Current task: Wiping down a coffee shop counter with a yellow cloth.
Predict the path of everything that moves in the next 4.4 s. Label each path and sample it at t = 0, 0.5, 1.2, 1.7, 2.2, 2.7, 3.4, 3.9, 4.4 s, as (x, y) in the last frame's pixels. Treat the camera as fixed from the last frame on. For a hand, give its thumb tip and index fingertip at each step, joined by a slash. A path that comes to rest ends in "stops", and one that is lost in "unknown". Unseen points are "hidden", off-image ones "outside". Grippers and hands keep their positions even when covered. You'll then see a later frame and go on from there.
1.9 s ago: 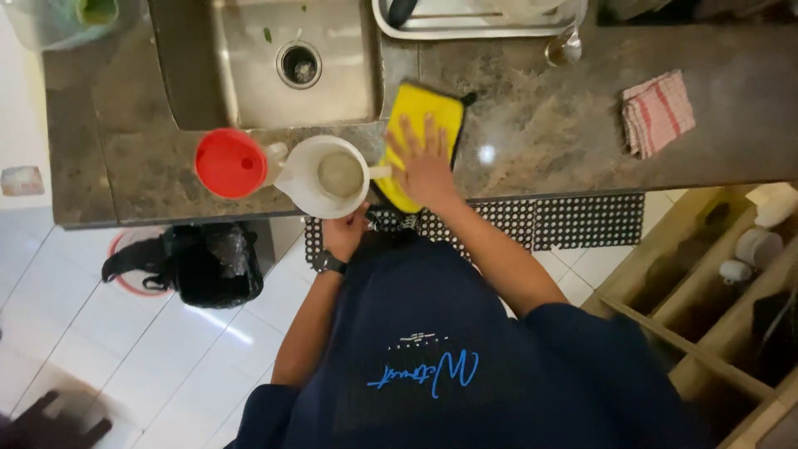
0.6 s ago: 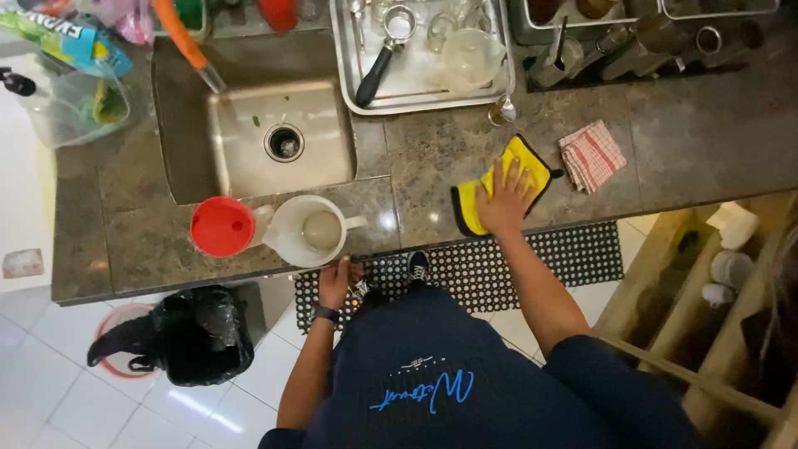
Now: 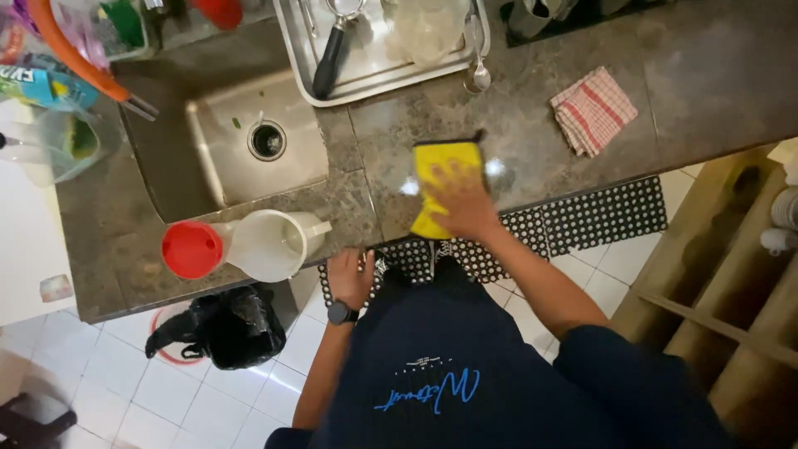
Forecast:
yellow cloth with black trim: (448, 185) (427, 190) (382, 189) (421, 186) (375, 197) (380, 188) (418, 158) (414, 162) (427, 151)
left hand: (372, 251)/(361, 259) (390, 255)/(369, 231) (386, 258)/(373, 232) (382, 267)/(382, 246) (381, 273)/(381, 250) (389, 276)/(379, 257) (390, 259)/(378, 257) (385, 239)/(372, 255) (379, 237)/(369, 257)
right hand: (429, 214)/(423, 181) (402, 214)/(404, 175) (364, 219)/(353, 186) (392, 201)/(407, 157) (358, 225)/(344, 187) (367, 217)/(352, 183) (403, 188)/(388, 156) (391, 189)/(384, 149) (412, 179)/(396, 141)

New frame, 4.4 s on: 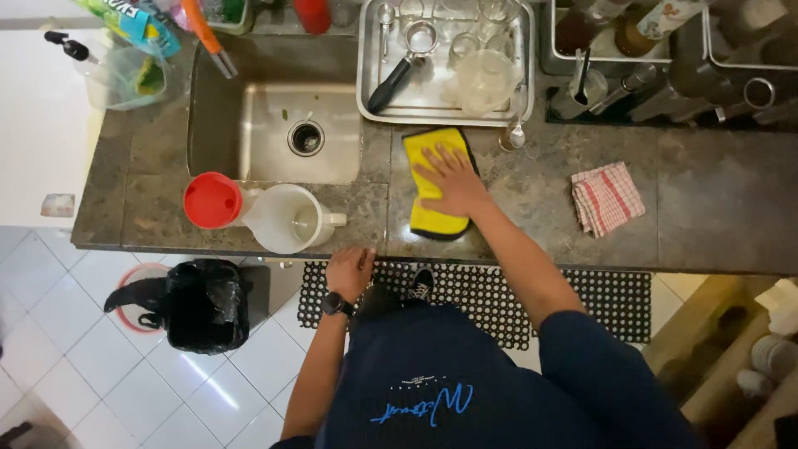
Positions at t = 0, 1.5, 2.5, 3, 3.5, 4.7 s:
yellow cloth with black trim: (440, 182) (454, 224) (460, 212) (494, 211) (524, 169) (523, 192)
red and white checked towel: (607, 198) (607, 198) (607, 198) (607, 198) (601, 183) (610, 177)
right hand: (420, 204)/(414, 166) (430, 241)/(433, 200) (438, 218)/(447, 186) (477, 216)/(481, 189) (511, 161)/(531, 135) (500, 188)/(524, 168)

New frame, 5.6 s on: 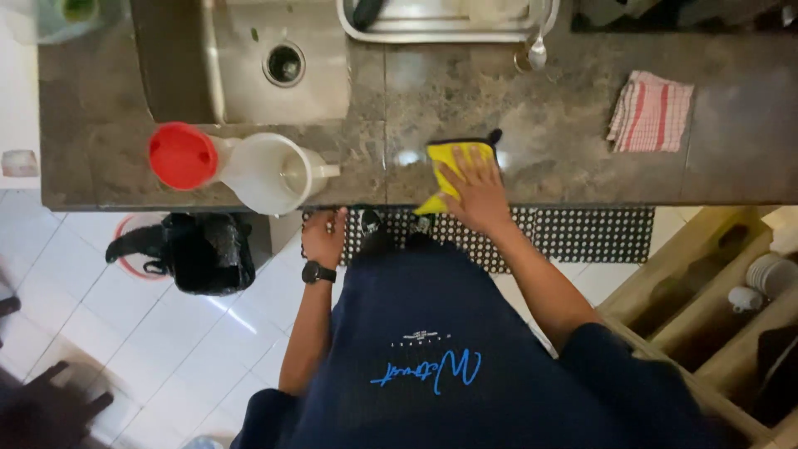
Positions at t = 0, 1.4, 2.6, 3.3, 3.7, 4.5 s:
yellow cloth with black trim: (460, 175) (377, 178) (404, 174) (398, 158) (396, 141) (535, 165)
left hand: (342, 208)/(337, 217) (334, 212)/(337, 224) (332, 211)/(339, 226) (335, 209)/(347, 222) (347, 212)/(354, 236) (334, 212)/(341, 237)
right hand: (442, 192)/(443, 159) (362, 187)/(361, 156) (389, 172)/(398, 142) (373, 166)/(379, 125) (373, 150)/(366, 112) (507, 172)/(524, 134)

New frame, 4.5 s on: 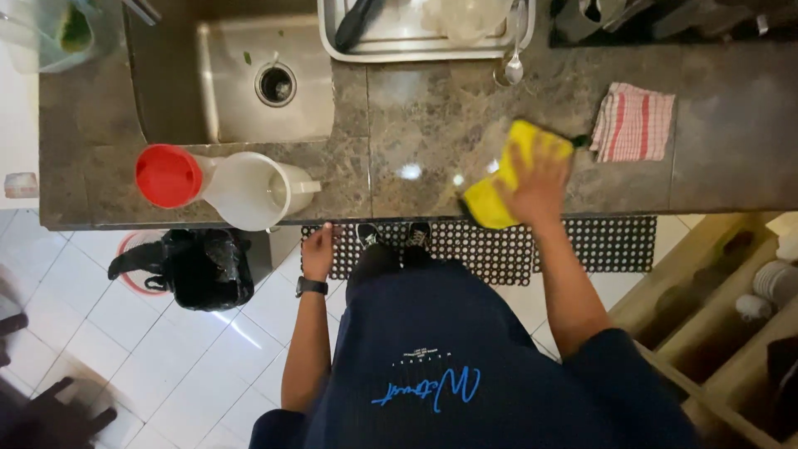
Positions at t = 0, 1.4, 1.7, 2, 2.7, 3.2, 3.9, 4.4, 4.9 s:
yellow cloth with black trim: (520, 175) (444, 188) (487, 177) (459, 170) (502, 178) (423, 191) (376, 194) (391, 175) (407, 183)
translucent white measuring jug: (257, 190) (257, 190) (257, 190) (257, 190) (257, 190) (257, 190) (257, 190) (257, 190) (261, 172)
left hand: (326, 222)/(333, 247) (331, 214)/(338, 242) (331, 218)/(338, 246) (331, 218)/(345, 239) (329, 219)/(347, 232) (331, 221)/(344, 236) (335, 235)/(338, 241) (286, 217)/(241, 177) (294, 196)/(257, 161)
right hand: (493, 181)/(509, 145) (421, 196)/(431, 162) (466, 178)/(476, 146) (434, 175)/(450, 138) (480, 170)/(503, 142) (406, 203)/(404, 172) (366, 215)/(356, 185) (372, 173)/(381, 144) (389, 197)/(392, 167)

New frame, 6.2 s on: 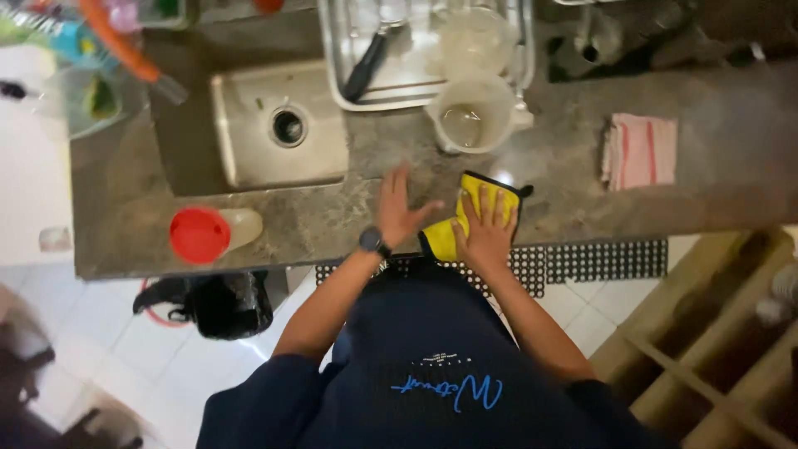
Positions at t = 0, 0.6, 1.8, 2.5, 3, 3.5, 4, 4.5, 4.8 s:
yellow cloth with black trim: (476, 217) (450, 219) (465, 220) (443, 207) (409, 209) (360, 214) (236, 244) (267, 227) (255, 233)
plastic container with red funnel top: (208, 233) (221, 230) (389, 125) (374, 111) stops
left hand: (441, 199)/(404, 159) (270, 240)/(212, 235) (408, 153)/(371, 119) (457, 363)/(462, 380) (346, 397)/(362, 398) (209, 310)/(211, 303) (175, 243)/(156, 227) (176, 241)/(159, 226) (177, 238)/(164, 221)
right hand: (453, 221)/(463, 194) (424, 229)/(432, 192) (437, 235)/(442, 203) (420, 216)/(436, 181) (388, 209)/(401, 179) (345, 226)/(344, 196) (230, 262)/(219, 235) (245, 239)/(255, 208) (247, 259)/(237, 227)

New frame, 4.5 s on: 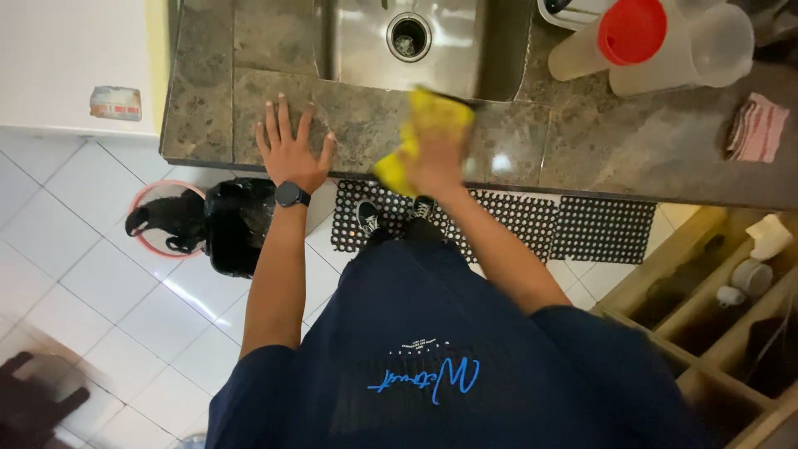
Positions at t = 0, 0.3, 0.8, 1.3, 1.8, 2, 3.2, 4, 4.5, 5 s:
yellow cloth with black trim: (428, 140) (415, 143) (482, 147) (476, 149) (511, 144) (395, 136) (286, 135) (265, 127) (272, 108) (252, 106)
left hand: (333, 130)/(312, 108) (332, 127)/(316, 104) (337, 131)/(317, 105) (328, 124)/(308, 107) (327, 129)/(308, 103) (317, 137)/(299, 110) (221, 131)/(202, 109) (300, 113)/(264, 78) (303, 89)/(281, 49) (286, 81)/(251, 39)
right hand: (397, 149)/(417, 115) (396, 171)/(393, 132) (457, 159)/(474, 123) (450, 173)/(455, 135) (474, 163)/(504, 120) (364, 163)/(377, 113) (259, 167)/(255, 115) (430, 153)/(460, 124) stops

